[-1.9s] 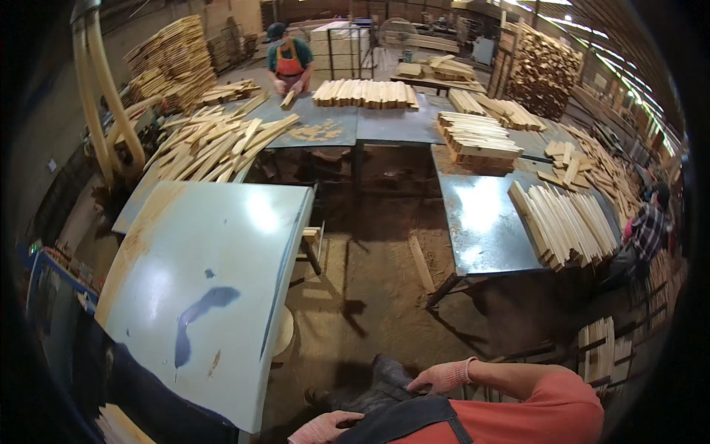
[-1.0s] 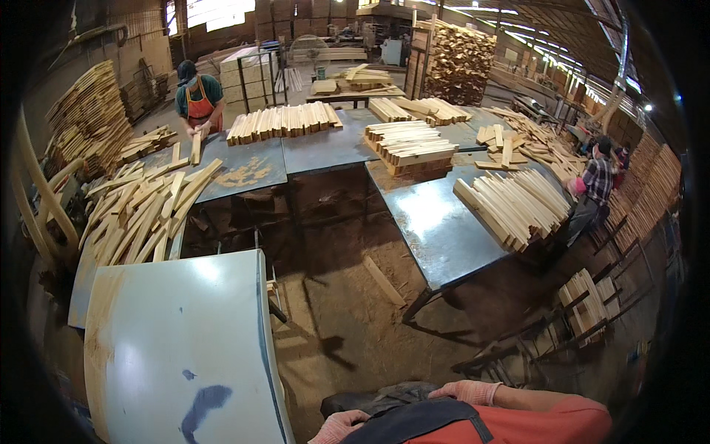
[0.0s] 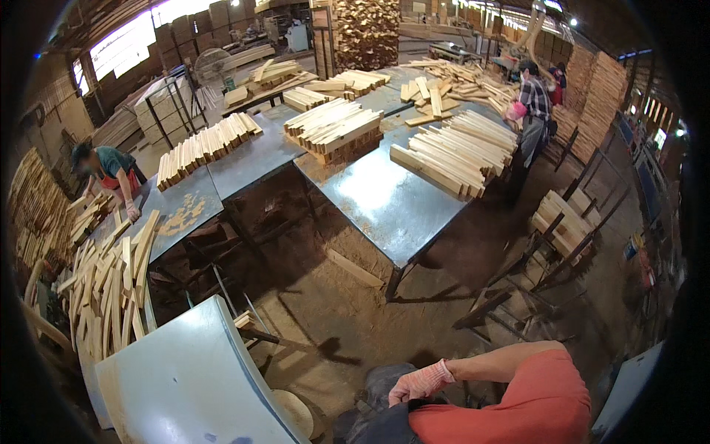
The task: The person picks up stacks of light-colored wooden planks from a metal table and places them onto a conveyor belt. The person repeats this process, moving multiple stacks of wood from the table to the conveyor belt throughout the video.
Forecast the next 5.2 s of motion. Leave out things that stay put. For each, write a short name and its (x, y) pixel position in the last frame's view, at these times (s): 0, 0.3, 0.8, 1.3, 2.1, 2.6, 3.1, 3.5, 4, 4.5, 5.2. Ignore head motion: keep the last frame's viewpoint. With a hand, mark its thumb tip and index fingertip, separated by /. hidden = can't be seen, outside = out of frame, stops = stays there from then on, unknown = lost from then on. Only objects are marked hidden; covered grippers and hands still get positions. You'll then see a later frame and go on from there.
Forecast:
left hand: outside (336, 412)/(342, 411) (301, 333)/(303, 335) (284, 325)/(284, 332) (224, 193)/(226, 198) (206, 167)/(196, 176) (201, 174)/(190, 181) (201, 176)/(187, 182) (211, 163)/(197, 169) (205, 150)/(194, 157) (212, 164)/(206, 171)
right hand: (408, 411)/(400, 413) (406, 371)/(392, 371) (399, 308)/(405, 307) (336, 257)/(337, 259) (262, 173)/(268, 173) (263, 134)/(271, 131) (255, 129)/(262, 130) (248, 131)/(253, 133) (251, 127)/(256, 129) (247, 122)/(256, 123) (264, 131)/(272, 135)

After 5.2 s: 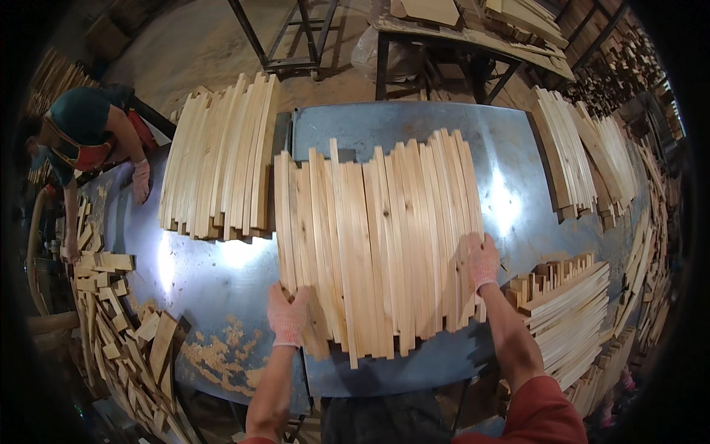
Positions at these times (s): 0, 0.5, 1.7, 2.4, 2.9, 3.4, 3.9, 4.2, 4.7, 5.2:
wide stack of light wooden planks: (377, 246) (377, 358) (396, 392) (375, 434) outside hidden outside outside outside hidden
left hand: (305, 288)/(286, 285) (293, 377)/(286, 370) (295, 378)/(297, 364) (293, 426)/(291, 404) outside outside outside outside outside unknown
right hand: (473, 233)/(479, 237) (468, 349)/(475, 341) (463, 391)/(458, 378) (474, 396)/(466, 388) (408, 437)/(395, 425) outside outside outside outside outside

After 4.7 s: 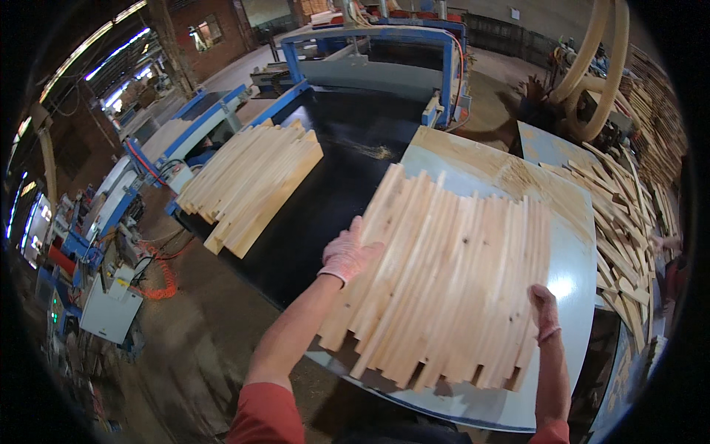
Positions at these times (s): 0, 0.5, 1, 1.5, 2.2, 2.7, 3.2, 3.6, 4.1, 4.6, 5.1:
wide stack of light wooden planks: (446, 277) (353, 231) (326, 226) (344, 231) (293, 216) (267, 200) (284, 188) (305, 119) (305, 119) hidden hidden
left hand: (383, 248)/(355, 225) (301, 221)/(279, 199) (327, 242)/(325, 213) (335, 256)/(342, 231) (287, 241)/(291, 217) (184, 182)/(173, 167) (177, 174)/(174, 165) (220, 283)/(229, 287) (252, 320)/(250, 321) (293, 337)/(290, 332) (338, 375)/(333, 369)
right hand: (537, 290)/(533, 288) (447, 246)/(444, 246) (428, 239)/(458, 239) (365, 206)/(384, 191) (355, 219)/(382, 197) (346, 237)/(369, 236) (357, 222)/(367, 226) (351, 241)/(380, 242) (292, 321)/(316, 316) (297, 426)/(297, 427) outside

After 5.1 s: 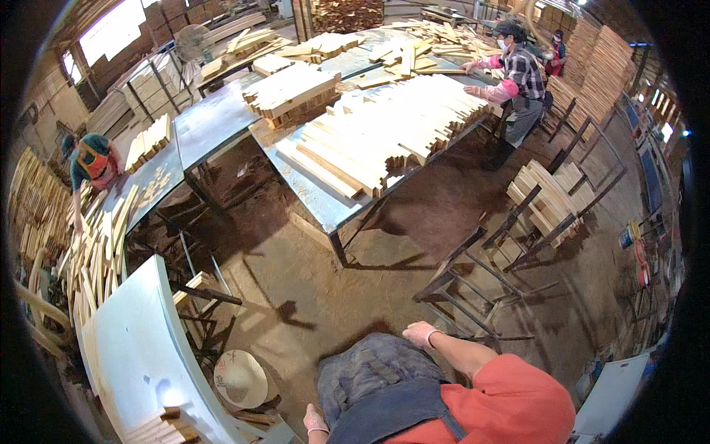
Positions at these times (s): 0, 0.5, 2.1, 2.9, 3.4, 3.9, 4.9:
stack of light wooden planks: (342, 155) (342, 155) (346, 156) (338, 165) (338, 189) (328, 214) (172, 347)
left hand: (309, 404)/(317, 408) (297, 345)/(301, 350) (321, 191)/(321, 200) (287, 186)/(290, 195) (302, 217)/(305, 223) (303, 253)/(300, 254) (178, 421)/(180, 412)
right hand: (411, 340)/(408, 337) (415, 314)/(417, 317) (423, 166)/(431, 173) (375, 138)/(375, 146) (375, 159)/(375, 168) (372, 174)/(379, 170) (147, 270)/(151, 273)

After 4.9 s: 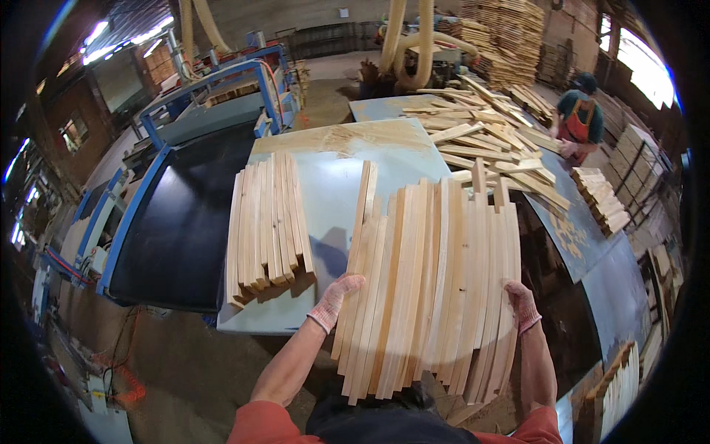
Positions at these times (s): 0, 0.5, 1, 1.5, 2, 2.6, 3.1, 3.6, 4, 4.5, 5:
stack of light wooden planks: (430, 283) (408, 243) (382, 229) (389, 222) (384, 231) (375, 224) (373, 229) stops
small bundle of light wooden planks: (268, 228) (268, 228) (260, 227) (270, 226) (272, 227) (272, 217) (253, 222) stops
single light wooden plank: hidden hidden hidden hidden hidden hidden (293, 217) (294, 219) (277, 177) (265, 172) (281, 194)
left hand: (358, 281)/(365, 278) (352, 214)/(342, 221) (302, 245)/(285, 226) (294, 276)/(277, 247) (291, 271)/(281, 241) (284, 258)/(278, 226) (284, 260)/(279, 227) (284, 260)/(278, 226) (282, 264)/(269, 231) (236, 266)/(233, 242) (247, 279)/(250, 254)
right hand: (509, 286)/(505, 288) (473, 214)/(468, 216) (439, 192)/(436, 195) (426, 184)/(445, 193) (425, 190)/(440, 190) (409, 189)/(425, 175) (284, 157)/(288, 150) (279, 146)/(282, 141) (267, 102)/(276, 88) (290, 109)/(295, 99) (293, 171)/(291, 174)

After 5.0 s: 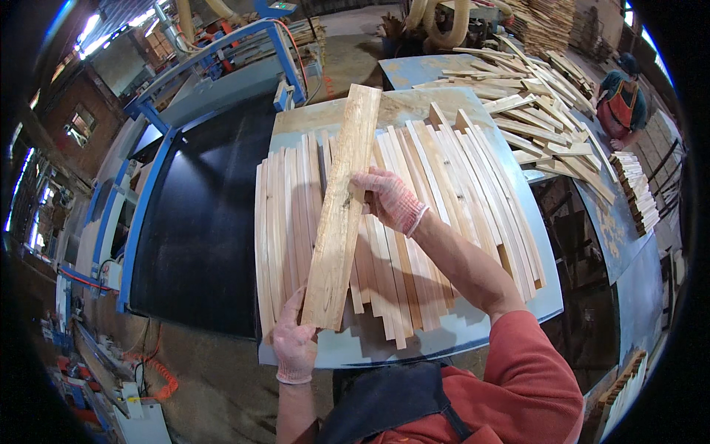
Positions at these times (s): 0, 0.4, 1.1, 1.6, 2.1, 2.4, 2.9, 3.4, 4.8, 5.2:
stack of light wooden planks: (444, 228) (444, 228) (444, 228) (442, 221) (428, 229) (418, 227) (411, 230) (377, 213) hidden hidden
small bundle of light wooden planks: (295, 231) (295, 231) (295, 231) (295, 235) (304, 230) (301, 232) (284, 234) (278, 186) hidden hidden
single light wooden plank: (342, 208) (326, 208) (236, 241) (257, 242) (259, 238) (255, 234) (248, 223) hidden hidden hidden
left hand: (312, 329)/(306, 287) (326, 311)/(295, 264) (247, 275)/(241, 251) (268, 254)/(263, 248) (267, 253)/(258, 246) (263, 252)/(241, 245) (246, 247)/(215, 245) (256, 193)/(240, 181) (561, 302)/(557, 300) (577, 328)/(573, 328)
right hand: (355, 175)/(348, 174) (323, 191)/(325, 191) (513, 166)/(520, 170) (497, 178)/(511, 194) (487, 195)/(495, 207) (482, 198)/(489, 206) (457, 210)/(465, 216) (406, 217)/(412, 218) (511, 391)/(501, 394) (523, 416)/(512, 422)

